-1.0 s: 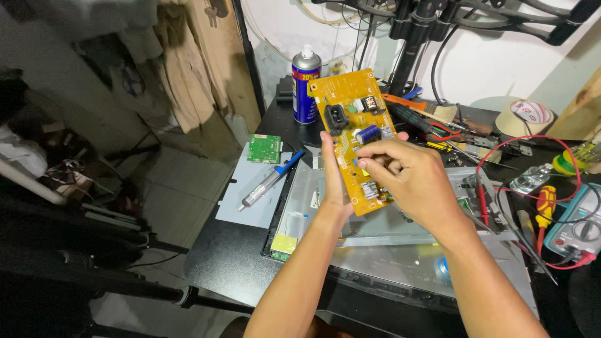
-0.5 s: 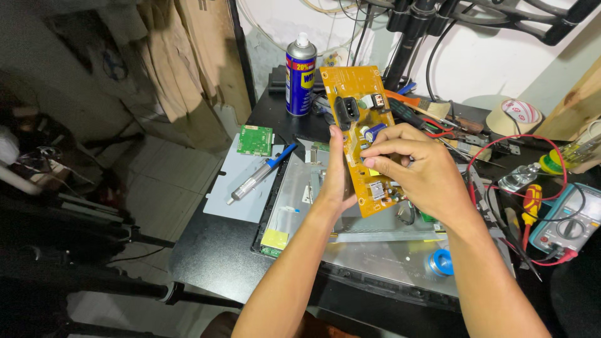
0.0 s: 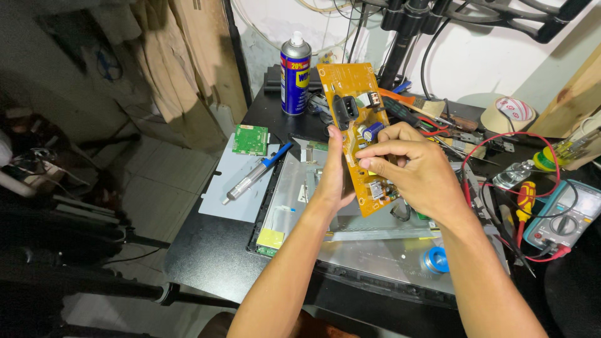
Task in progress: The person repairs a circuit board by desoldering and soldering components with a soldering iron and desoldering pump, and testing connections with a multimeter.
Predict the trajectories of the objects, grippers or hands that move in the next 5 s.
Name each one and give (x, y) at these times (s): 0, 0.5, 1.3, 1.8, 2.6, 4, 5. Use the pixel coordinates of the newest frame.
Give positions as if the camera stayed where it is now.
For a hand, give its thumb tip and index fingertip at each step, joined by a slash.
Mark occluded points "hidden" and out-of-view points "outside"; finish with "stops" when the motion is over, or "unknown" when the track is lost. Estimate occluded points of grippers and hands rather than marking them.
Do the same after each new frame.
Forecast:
orange and green power circuit board: (359, 137) (358, 137) (353, 130) (344, 120) (344, 120) (342, 122) (363, 142)
left hand: (328, 128)/(375, 126) (329, 129)/(375, 126) (339, 135)/(356, 118) (349, 141)/(343, 112) (348, 138)/(345, 112) (342, 142)/(344, 112) (340, 136)/(378, 133)
right hand: (366, 166)/(361, 153) (369, 165)/(364, 151) (375, 165)/(373, 150) (378, 159)/(381, 145) (379, 160)/(377, 151) (377, 159)/(377, 150) (381, 173)/(375, 160)

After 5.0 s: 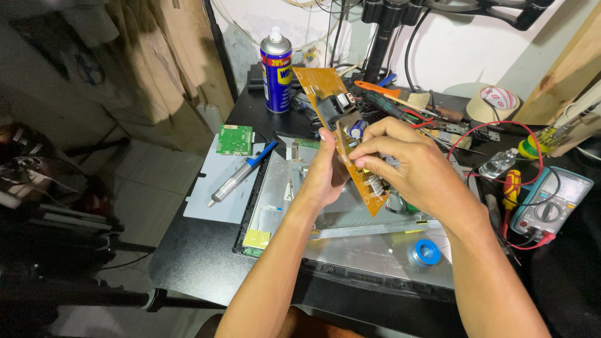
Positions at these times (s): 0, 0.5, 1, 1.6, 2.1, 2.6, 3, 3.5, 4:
orange and green power circuit board: (346, 137) (347, 139) (342, 137) (328, 127) (351, 97) (371, 114) (361, 124) (365, 133) (373, 135)
left hand: (321, 132)/(360, 128) (321, 132)/(361, 132) (312, 127)/(359, 123) (304, 128)/(342, 117) (348, 133)/(317, 107) (377, 154)/(383, 140) (357, 159)/(376, 147) (356, 157)/(374, 149) (357, 149)/(376, 146)
right hand: (360, 169)/(354, 156) (360, 167)/(356, 155) (364, 171)/(353, 154) (356, 176)/(349, 150) (399, 133)/(390, 119) (422, 154)/(404, 139) (412, 164)/(400, 145) (411, 162)/(401, 149) (423, 154)/(405, 143)

